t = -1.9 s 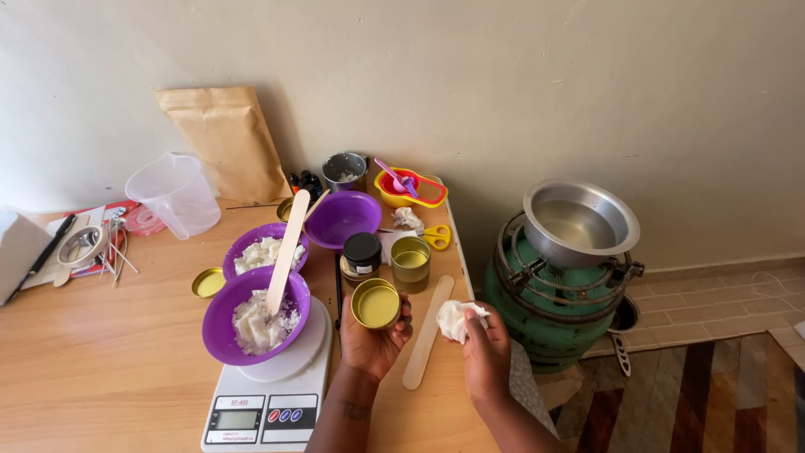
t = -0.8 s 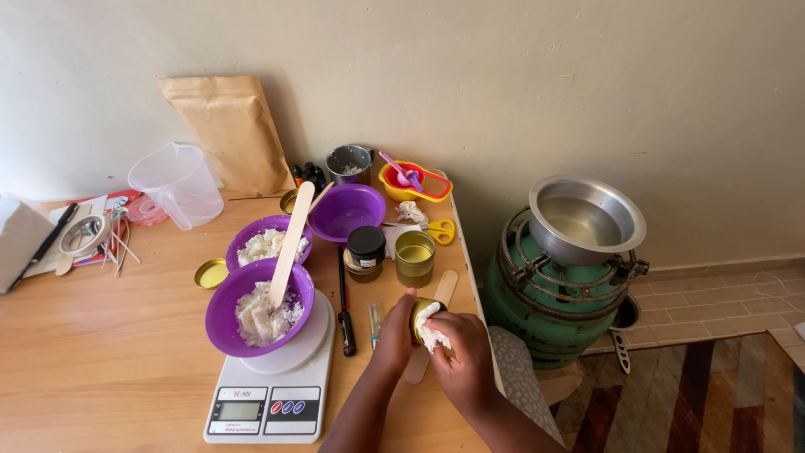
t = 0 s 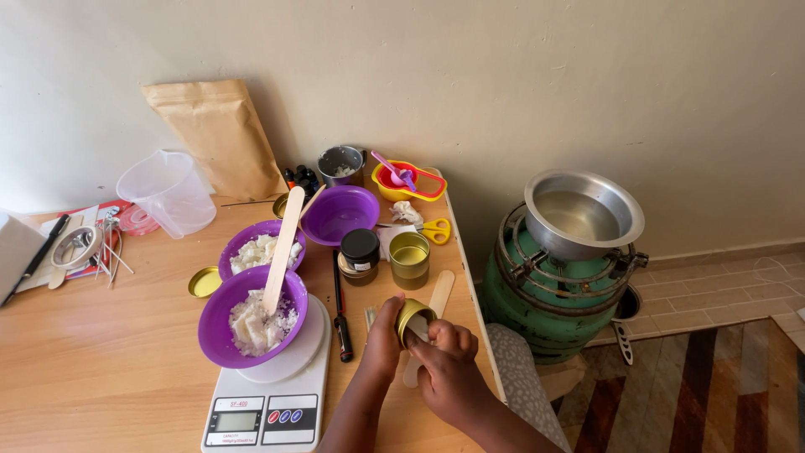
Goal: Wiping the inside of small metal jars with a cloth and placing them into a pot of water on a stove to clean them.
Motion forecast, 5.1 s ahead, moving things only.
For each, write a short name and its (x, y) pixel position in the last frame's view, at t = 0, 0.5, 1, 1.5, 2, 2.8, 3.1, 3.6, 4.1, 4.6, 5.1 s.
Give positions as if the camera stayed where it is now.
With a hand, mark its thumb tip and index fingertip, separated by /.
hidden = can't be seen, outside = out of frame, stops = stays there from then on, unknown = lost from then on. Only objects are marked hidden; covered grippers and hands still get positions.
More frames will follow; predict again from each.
small gold metal tin: (414, 322) (422, 322) (422, 324) (423, 322) (401, 316) (419, 328) (415, 327) (407, 322) (364, 310) (404, 292) (436, 304)
white wiping cloth: (418, 328) (422, 333) (426, 339) (425, 342) (465, 316) (428, 359) (421, 361) (418, 352) (438, 323) (441, 311) (451, 329)
left hand: (401, 295)/(399, 317) (407, 301)/(402, 322) (407, 301)/(405, 324) (408, 299)/(418, 319) (379, 294)/(408, 297) (407, 306)/(421, 323) (404, 308)/(420, 318) (391, 303)/(416, 309) (345, 292)/(382, 291) (391, 295)/(386, 290) (407, 299)/(417, 312)
right hand: (434, 366)/(406, 341) (440, 367)/(428, 345) (435, 362)/(432, 352) (412, 358)/(410, 336) (466, 328)/(474, 321) (437, 358)/(418, 345) (430, 365)/(414, 361) (422, 346)/(409, 329) (452, 320)/(446, 309) (452, 330)/(455, 294) (457, 316)/(458, 294)

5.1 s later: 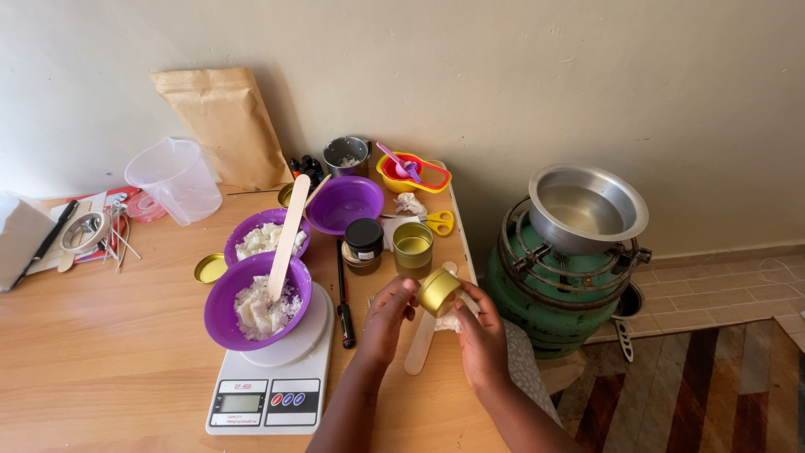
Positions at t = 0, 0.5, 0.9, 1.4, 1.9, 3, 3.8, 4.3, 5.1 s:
small gold metal tin: (439, 291) (435, 290) (424, 294) (432, 295) (432, 298) (444, 311) (445, 301) (435, 288) (448, 295)
white wiping cloth: (453, 316) (460, 290) (434, 293) (439, 293) (446, 299) (457, 295) (458, 297) (424, 308) (440, 311)
left hand: (410, 284)/(419, 298) (425, 289)/(426, 296) (431, 299)/(437, 306) (426, 308)/(427, 319) (430, 314)/(431, 324) (434, 317)/(434, 330) (445, 312)/(443, 320) (419, 308)/(428, 308) (431, 312)/(434, 312)
right hand: (459, 302)/(460, 282) (467, 319)/(462, 290) (440, 320)/(433, 296) (444, 310)/(442, 284) (449, 312)/(448, 283) (469, 304)/(459, 285) (452, 306)/(453, 283) (427, 327)/(417, 295) (469, 297)/(441, 282)

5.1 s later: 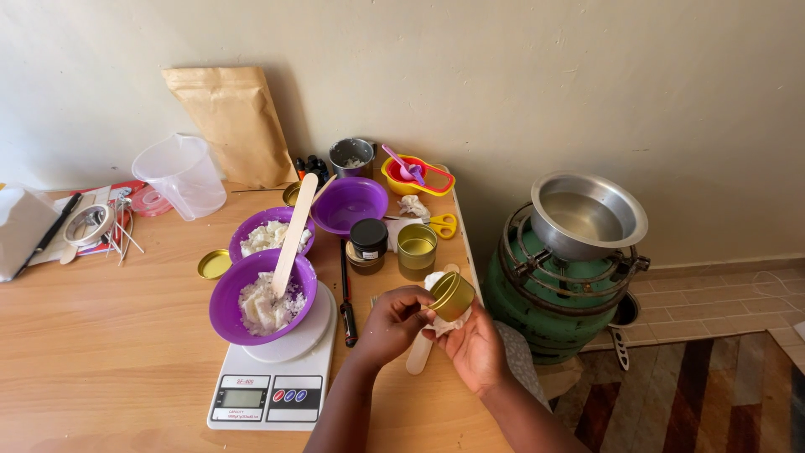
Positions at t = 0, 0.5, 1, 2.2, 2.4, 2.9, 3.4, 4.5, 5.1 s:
small gold metal tin: (452, 296) (441, 314) hidden (452, 307) (448, 307) (429, 296) (422, 291) (459, 302) (453, 306)
white wiping cloth: (443, 312) (459, 286) (428, 288) (458, 295) (462, 293) (449, 289) (432, 296) (450, 330) (467, 294)
left hand: (435, 313)/(438, 312) (437, 308)/(437, 324) (420, 297)/(424, 310) (438, 306)/(442, 306) (444, 312)/(443, 326) (430, 307)/(439, 307) (424, 306)/(423, 322) (447, 323)/(450, 312) (443, 308)/(446, 322)
right hand: (473, 299)/(445, 283) (460, 301)/(453, 276) (432, 325)/(432, 286) (473, 303)/(455, 287) (466, 305)/(456, 288) (450, 319)/(451, 283) (430, 332)/(434, 288) (479, 302)/(450, 285) (445, 327)/(460, 284)

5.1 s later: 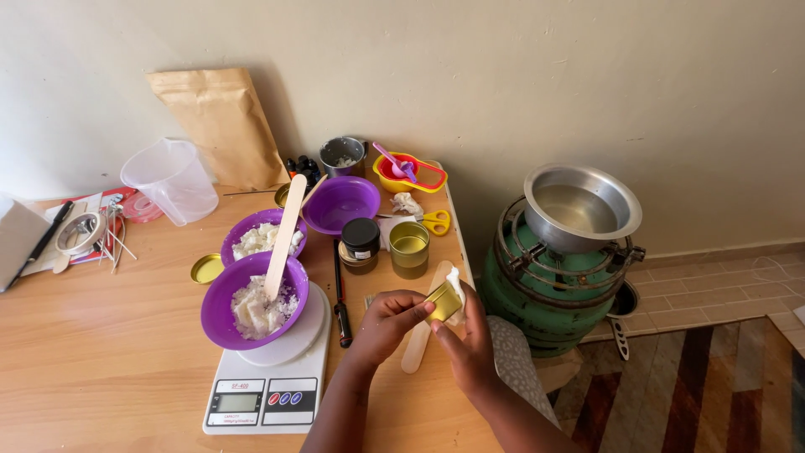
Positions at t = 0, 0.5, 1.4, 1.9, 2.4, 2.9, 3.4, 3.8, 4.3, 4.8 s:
small gold metal tin: (443, 302) (439, 298) (433, 291) (400, 276) (417, 243) (405, 233) stops
white wiping cloth: (454, 289) (431, 294) (438, 339) (375, 360) (375, 360) (375, 360) (375, 360) (405, 322) (462, 301) (464, 274)
flat wooden stick: (421, 332) (421, 332) (421, 332) (421, 332) (421, 332) (421, 332) (421, 332) (421, 332) (415, 313) (407, 326)
left hand: (434, 305)/(437, 318) (428, 303)/(433, 313) (421, 316)/(433, 318) (404, 290)/(409, 292) (372, 280)/(359, 257) (348, 278)/(346, 261) (400, 314)/(388, 298) (398, 324)/(406, 320) (433, 313)/(423, 286) (416, 319)/(415, 311)
right hand: (436, 323)/(451, 280) (429, 326)/(434, 281) (460, 289)/(433, 310) (421, 324)/(434, 280) (403, 266)/(429, 222) (397, 252)/(419, 213) (439, 308)/(429, 311) (400, 341)/(407, 288) (467, 295)/(458, 286) (473, 268)/(477, 253)

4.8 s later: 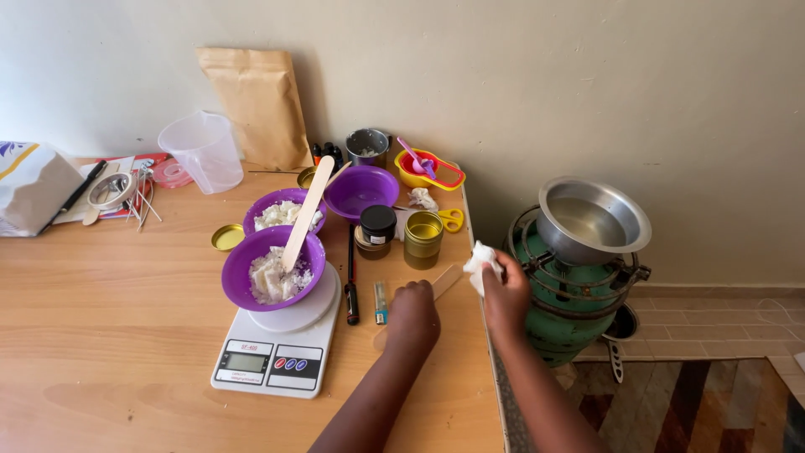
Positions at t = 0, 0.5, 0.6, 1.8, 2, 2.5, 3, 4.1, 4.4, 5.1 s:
white wiping cloth: (481, 266) (444, 273) (440, 282) (391, 317) (404, 361) (365, 313) (435, 315) (432, 404) (380, 418) (316, 405)
flat wooden stick: (425, 302) (370, 317) (375, 316) (336, 282) (332, 287) (334, 289) (366, 284) (380, 302) (371, 313) (371, 313)
small translucent teal lighter: (380, 302) hidden hidden (344, 273) (346, 276) (348, 277) (385, 279) hidden hidden hidden
left hand: (423, 310)/(423, 303) (400, 312)/(369, 306) (398, 312)/(373, 310) (345, 290)/(343, 310) (345, 293)/(352, 299) (346, 292)/(354, 298) (386, 294)/(380, 299) (400, 313)/(395, 314) (338, 355)/(342, 357) (245, 362)/(216, 349)
right hand: (485, 267)/(490, 253) (457, 289)/(442, 273) (453, 301)/(436, 284) (409, 335)/(385, 328) (422, 381)/(397, 373) (372, 321)/(361, 322) (456, 320)/(432, 315) (464, 451)/(427, 398) (424, 449)/(374, 421) (348, 432)/(310, 422)

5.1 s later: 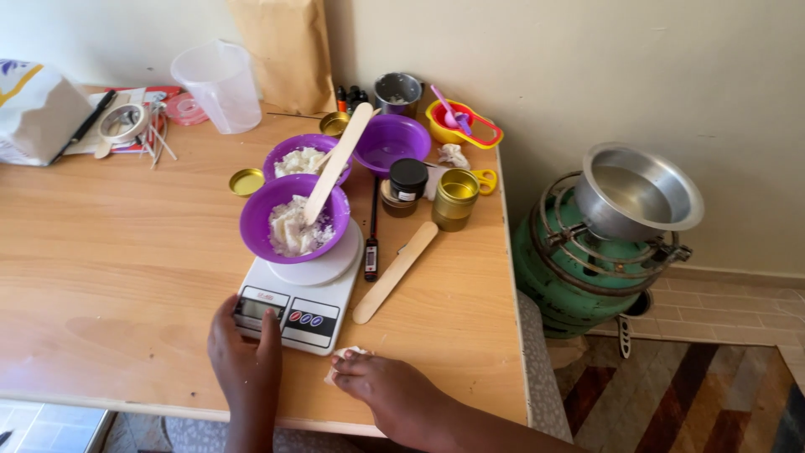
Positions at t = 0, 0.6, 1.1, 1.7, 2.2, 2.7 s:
white wiping cloth: (342, 364) (296, 373) (295, 368) (276, 360) (241, 354) (202, 309)
left hand: (266, 313)/(235, 297) (287, 375)/(285, 365) (298, 395)/(301, 371) (298, 397)/(297, 368) (238, 377)/(252, 367) (197, 334)/(207, 332)
right hand: (368, 389)/(330, 377) (298, 389)/(279, 375) (308, 394)/(296, 385) (295, 400)/(276, 342) (380, 393)/(367, 367) (391, 412)/(371, 402)

